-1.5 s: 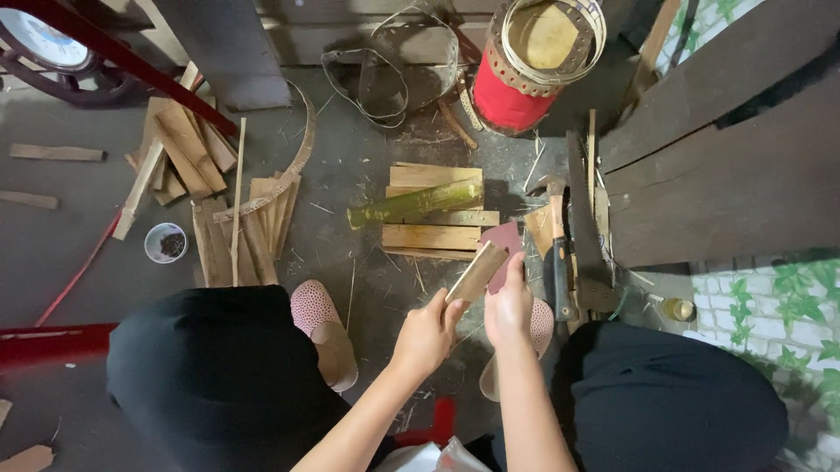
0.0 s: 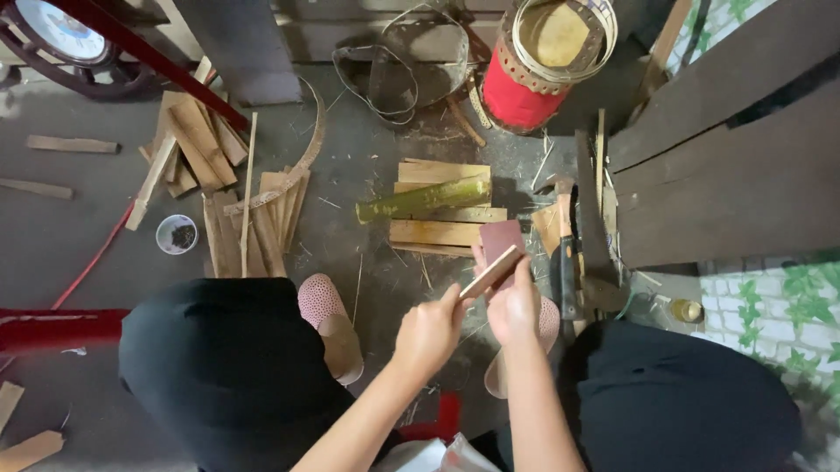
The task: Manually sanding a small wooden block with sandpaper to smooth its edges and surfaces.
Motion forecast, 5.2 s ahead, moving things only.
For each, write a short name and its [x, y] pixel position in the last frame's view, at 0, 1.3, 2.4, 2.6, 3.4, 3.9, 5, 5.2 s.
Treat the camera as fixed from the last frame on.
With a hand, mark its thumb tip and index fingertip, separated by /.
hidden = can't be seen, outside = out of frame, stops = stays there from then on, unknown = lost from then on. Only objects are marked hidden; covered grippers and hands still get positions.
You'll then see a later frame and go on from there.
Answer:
maroon sandpaper piece: [503, 250] [501, 258] [509, 259] [503, 262] [507, 259] [511, 262] [532, 252] [531, 250]
left hand: [459, 295]/[451, 293] [461, 302]/[452, 301] [468, 309]/[463, 308] [467, 308]/[460, 308] [472, 302]/[462, 294] [473, 304]/[463, 296] [468, 295]/[483, 299] [476, 303]/[486, 309]
right hand: [532, 248]/[506, 235] [526, 252]/[519, 243] [535, 255]/[526, 253] [531, 260]/[521, 258] [531, 255]/[524, 254] [533, 258]/[525, 259] [557, 247]/[552, 242] [558, 249]/[547, 242]

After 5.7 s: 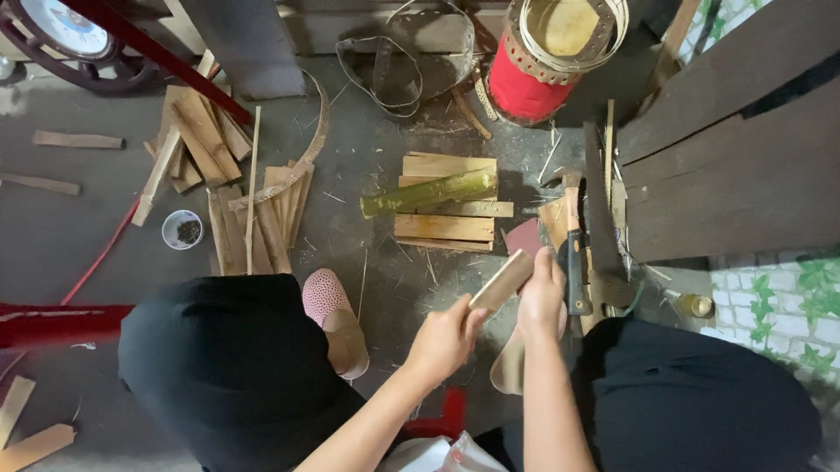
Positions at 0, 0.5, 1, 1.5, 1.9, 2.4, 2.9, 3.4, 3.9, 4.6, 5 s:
small flat wooden block: [491, 292] [485, 286] [483, 280] [466, 270] [476, 284] [469, 277] [488, 288] [491, 288] [478, 282] [479, 282] [473, 274]
maroon sandpaper piece: [525, 248] [521, 249] [513, 257] [531, 258] [524, 259] [542, 252] [533, 253] [538, 252] [534, 246] [540, 245] [542, 244]
left hand: [484, 308]/[475, 320] [478, 305]/[478, 312] [472, 304]/[468, 295] [460, 286]/[463, 279] [468, 292]/[473, 305] [464, 298]/[457, 297] [475, 298]/[471, 302] [478, 302]/[478, 309] [472, 291]/[485, 298] [471, 292]/[476, 306] [465, 290]/[465, 302]
right hand: [537, 247]/[523, 243] [547, 246]/[533, 242] [544, 253]/[526, 249] [560, 243]/[549, 234] [548, 242]/[542, 231] [565, 243]/[558, 233] [564, 230]/[561, 221] [559, 234]/[542, 218] [559, 241]/[538, 228] [561, 235]/[544, 216] [555, 229]/[537, 213]

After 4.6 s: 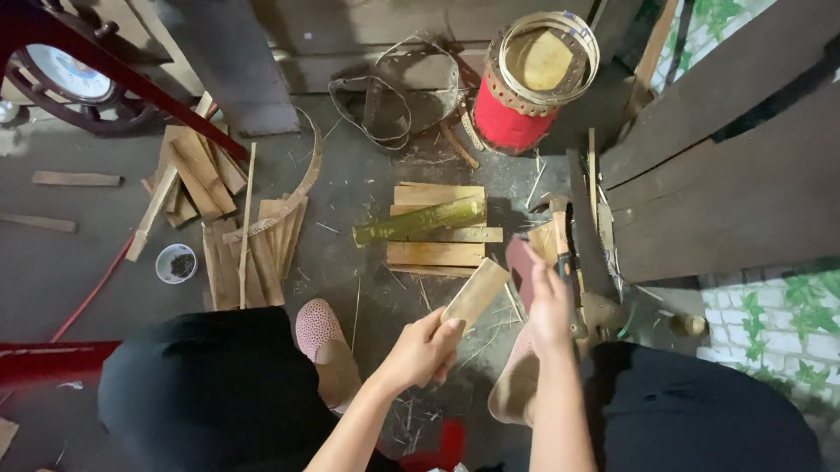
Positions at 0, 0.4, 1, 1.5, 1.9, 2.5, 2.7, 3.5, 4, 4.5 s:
small flat wooden block: [463, 309] [458, 302] [467, 308] [458, 298] [475, 305] [476, 303] [472, 294] [469, 293] [480, 304] [486, 306]
maroon sandpaper piece: [522, 271] [523, 271] [502, 267] [517, 275] [513, 271] [511, 271] [514, 279] stops
left hand: [455, 319]/[461, 333] [450, 317]/[451, 330] [453, 324]/[451, 330] [451, 314]/[459, 329] [460, 322]/[466, 295] [466, 321]/[462, 290] [464, 317]/[458, 285] [463, 317]/[459, 283] [473, 327]/[468, 293] [475, 327]/[471, 292]
right hand: [542, 262]/[526, 243] [535, 256]/[518, 241] [520, 262]/[498, 245] [543, 264]/[532, 254] [546, 266]/[528, 257] [540, 272]/[527, 259] [541, 273]/[530, 263] [546, 271]/[538, 271] stops

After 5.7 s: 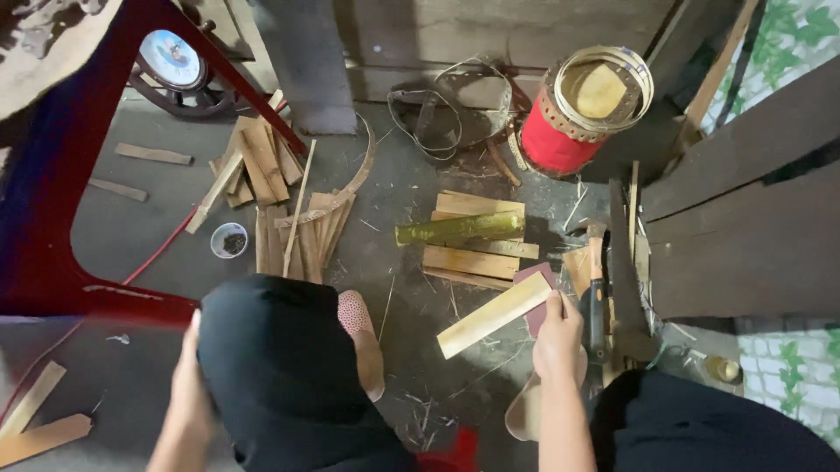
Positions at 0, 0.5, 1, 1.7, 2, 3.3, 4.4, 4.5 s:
small flat wooden block: [495, 315] [493, 320] [482, 327] [484, 329] [503, 340] [487, 316] [493, 319] [495, 319]
left hand: [203, 313]/[222, 305] outside unknown
right hand: [556, 296]/[553, 295] [556, 301]/[550, 291] [561, 311]/[562, 297] [557, 293]/[551, 277] [561, 296]/[551, 285] [548, 298]/[538, 282] [551, 300]/[542, 294] [552, 300]/[542, 294]

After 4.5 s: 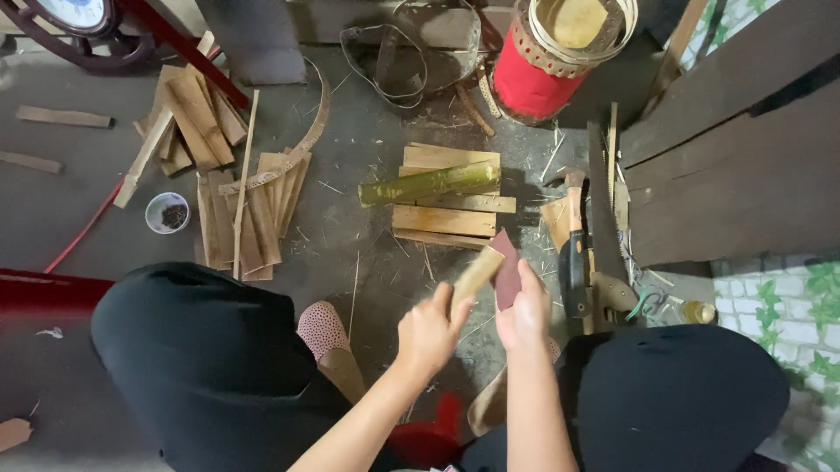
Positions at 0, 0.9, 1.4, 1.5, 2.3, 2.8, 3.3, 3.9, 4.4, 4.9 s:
small flat wooden block: [467, 285] [442, 274] [434, 281] [428, 275] [469, 292] [477, 270] [471, 292] [475, 288] [468, 283] [475, 296]
maroon sandpaper piece: [505, 270] [535, 272] [525, 268] [522, 268] [490, 272] [498, 277] [491, 274] [495, 274] [493, 271] [500, 273]
left hand: [473, 304]/[455, 301] [438, 267]/[456, 293] [410, 254]/[467, 281] [403, 252]/[463, 271] [457, 290]/[450, 293] [469, 294]/[476, 298] [463, 307]/[465, 320] [465, 309]/[462, 271] [463, 313]/[459, 269] [464, 330]/[456, 275]
right hand: [527, 258]/[516, 253] [555, 260]/[549, 259] [552, 259]/[544, 254] [547, 259]/[537, 254] [492, 260]/[490, 253] [521, 254]/[502, 246] [511, 257]/[496, 251] [515, 254]/[506, 241] [518, 259]/[503, 238] [520, 263]/[501, 243]

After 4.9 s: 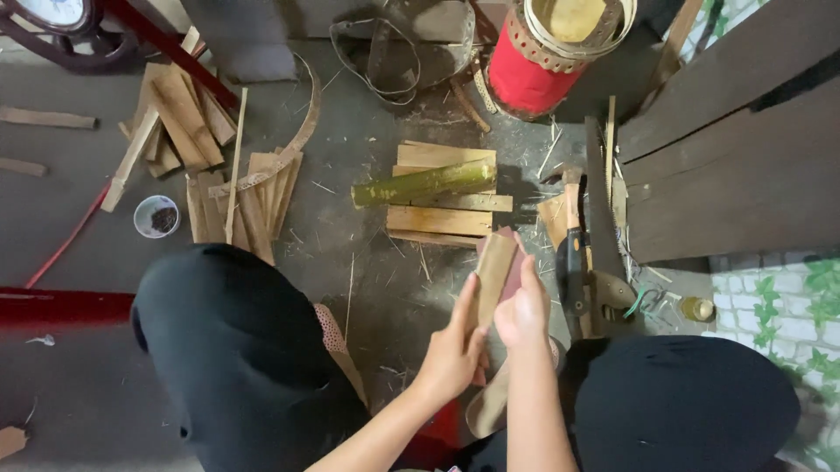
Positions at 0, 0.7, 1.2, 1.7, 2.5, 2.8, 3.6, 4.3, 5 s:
small flat wooden block: [487, 291] [512, 297] [483, 280] [483, 289] [490, 289] [482, 280] [478, 269] [499, 280] [498, 288]
left hand: [476, 325]/[468, 270] [501, 327]/[497, 275] [482, 318]/[475, 268] [478, 320]/[467, 268] [479, 317]/[471, 269] [477, 312]/[470, 262] [476, 302]/[462, 249] [483, 321]/[486, 272] [480, 326]/[488, 281]
right hand: [531, 257]/[511, 238] [553, 256]/[539, 252] [537, 252]/[521, 241] [526, 257]/[512, 238] [533, 251]/[520, 229] [534, 249]/[518, 227] [546, 247]/[527, 235] [535, 255]/[516, 235] [530, 261]/[510, 247]

